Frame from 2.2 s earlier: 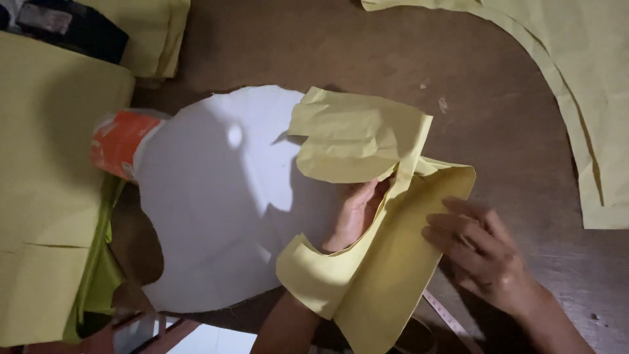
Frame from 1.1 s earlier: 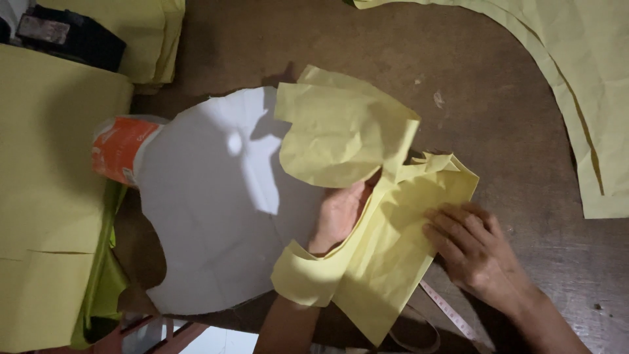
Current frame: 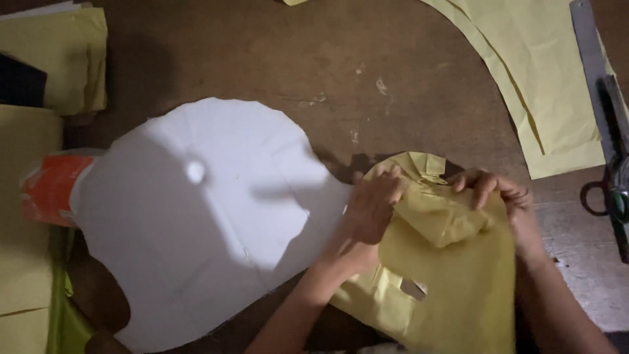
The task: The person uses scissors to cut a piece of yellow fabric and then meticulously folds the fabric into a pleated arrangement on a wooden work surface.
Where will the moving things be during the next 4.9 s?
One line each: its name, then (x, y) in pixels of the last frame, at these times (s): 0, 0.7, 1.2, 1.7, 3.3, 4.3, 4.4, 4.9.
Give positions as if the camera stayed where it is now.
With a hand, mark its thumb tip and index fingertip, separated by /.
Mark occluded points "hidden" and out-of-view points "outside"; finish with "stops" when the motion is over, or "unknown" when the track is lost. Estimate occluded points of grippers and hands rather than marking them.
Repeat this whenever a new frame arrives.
pleated yellow pattern piece: (432, 246) (431, 246) (434, 244) (460, 241) (465, 209) (428, 210) (412, 192) (415, 183)
left hand: (404, 221)/(410, 183) (400, 228)/(407, 182) (399, 187)/(393, 173) (407, 185)/(405, 174) (424, 173)/(422, 148) (428, 153)/(423, 142) (433, 153)/(434, 143) (452, 171)/(477, 157)
right hand: (495, 205)/(477, 207) (469, 211)/(467, 181) (483, 194)/(476, 183) (504, 183)/(500, 169) (501, 153)/(494, 140) (550, 178)/(453, 126) (436, 239)/(369, 201) (464, 219)/(440, 181)

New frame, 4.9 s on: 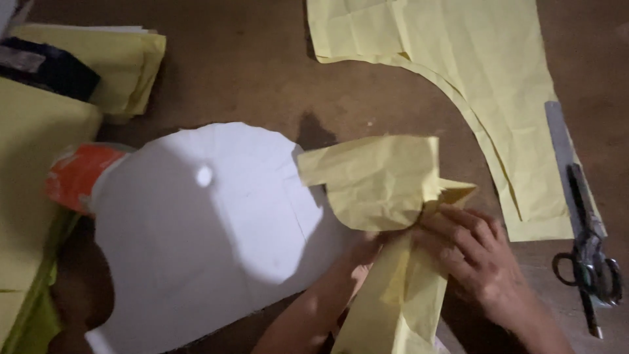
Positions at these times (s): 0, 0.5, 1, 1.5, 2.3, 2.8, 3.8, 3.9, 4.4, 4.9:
pleated yellow pattern piece: (398, 231) (404, 241) (420, 255) (423, 253) (420, 249) (420, 247) (421, 240) (422, 240) (424, 247) (428, 249)
left hand: (431, 226)/(454, 218) (420, 256)/(426, 238) (406, 256)/(414, 251) (407, 257)/(412, 256) (422, 245)/(421, 223) (419, 245)/(433, 236) (416, 243)/(435, 219) (415, 245)/(437, 222) (413, 252)/(444, 229) (401, 247)/(423, 220)
right hand: (437, 270)/(418, 230) (444, 241)/(433, 236) (470, 294)/(458, 278) (453, 289)/(447, 268) (448, 287)/(444, 256) (448, 279)/(448, 255) (474, 292)/(463, 261) (472, 289)/(463, 264) (444, 294)/(449, 251) (438, 294)/(449, 250)

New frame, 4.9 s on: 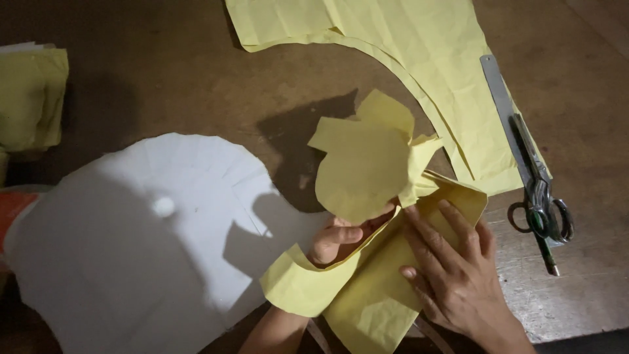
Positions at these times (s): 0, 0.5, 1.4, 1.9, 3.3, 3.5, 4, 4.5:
pleated yellow pattern piece: (385, 226) (385, 227) (379, 222) (381, 219) (417, 261) (422, 265) (408, 242) (417, 233)
left hand: (361, 230)/(378, 197) (387, 245)/(391, 221) (360, 245)/(359, 237) (370, 250)/(377, 222) (365, 215)/(391, 198) (384, 209)/(405, 188) (373, 201)/(364, 164) (391, 203)/(382, 164)
right hand: (401, 270)/(405, 224) (404, 265)/(405, 222) (401, 279)/(405, 226) (400, 278)/(408, 223) (507, 245)/(508, 246) (484, 239)/(493, 188) (513, 231)/(483, 222) (420, 251)/(416, 223)

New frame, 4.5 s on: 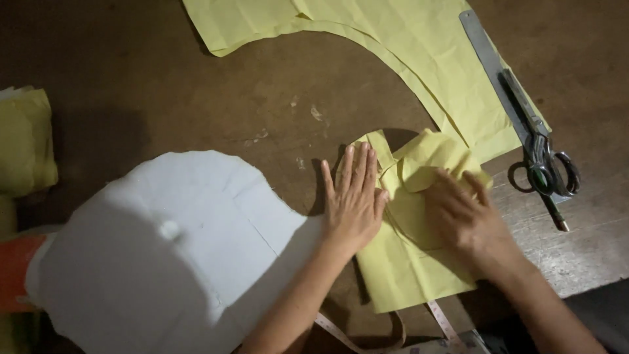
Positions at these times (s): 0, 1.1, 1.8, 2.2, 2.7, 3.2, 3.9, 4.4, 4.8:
pleated yellow pattern piece: (418, 216) (433, 215) (434, 214) (426, 212) (415, 208) (411, 189) (427, 185) (421, 189) (414, 187)
pink measuring tape: (440, 319) (440, 319) (440, 319) (440, 319) (440, 319) (440, 319) (412, 300) (408, 290) (408, 290)
left hand: (388, 189)/(371, 151) (372, 175)/(381, 162) (373, 183)/(379, 155) (388, 220)/(348, 177) (394, 234)/(349, 192) (378, 229)/(354, 173) (407, 224)/(363, 166) (409, 235)/(364, 181) (406, 232)/(364, 181)
right hand: (424, 233)/(414, 207) (425, 237)/(412, 200) (416, 226)/(414, 196) (417, 223)/(418, 199) (419, 223)/(420, 222) (421, 251)/(411, 230) (402, 279)/(397, 280) (397, 166)/(394, 153) (399, 149)/(398, 148)

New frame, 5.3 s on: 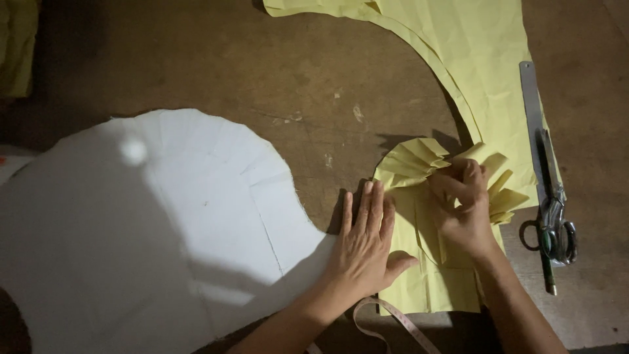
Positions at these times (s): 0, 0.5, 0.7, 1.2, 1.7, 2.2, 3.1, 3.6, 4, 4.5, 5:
left hand: (422, 261)/(391, 200) (421, 262)/(391, 201) (412, 241)/(389, 192) (404, 229)/(393, 188) (404, 228)/(395, 212) (404, 228)/(398, 203) (396, 231)/(389, 207) (398, 231)/(391, 208) (400, 229)/(395, 197) (393, 237)/(389, 215) (392, 237)/(396, 195)
right hand: (432, 198)/(429, 194) (415, 191)/(422, 185) (410, 188)/(422, 189) (410, 186)/(429, 197) (417, 182)/(427, 189) (412, 184)/(421, 189) (418, 184)/(420, 188) (423, 180)/(422, 187) (403, 188)/(412, 191) stops

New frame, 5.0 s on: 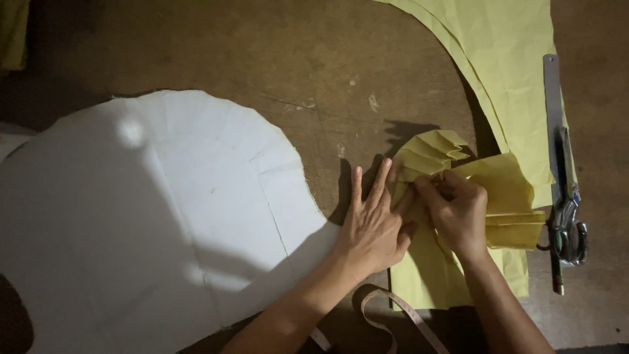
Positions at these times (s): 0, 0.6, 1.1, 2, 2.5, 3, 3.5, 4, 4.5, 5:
left hand: (404, 233)/(409, 190) (406, 228)/(413, 191) (406, 230)/(412, 197) (411, 232)/(406, 221) (409, 234)/(413, 209) (405, 235)/(415, 205) (403, 242)/(408, 214) (402, 219)/(424, 174) (420, 219)/(424, 176) (416, 220)/(416, 182)
right hand: (417, 181)/(423, 188) (421, 173)/(425, 190) (418, 179)/(431, 195) (416, 179)/(425, 193) (415, 181)/(429, 193) (451, 197)/(454, 186) (419, 209)/(419, 191) (416, 224)/(414, 201) (473, 193)/(464, 192) (461, 172)/(458, 173)

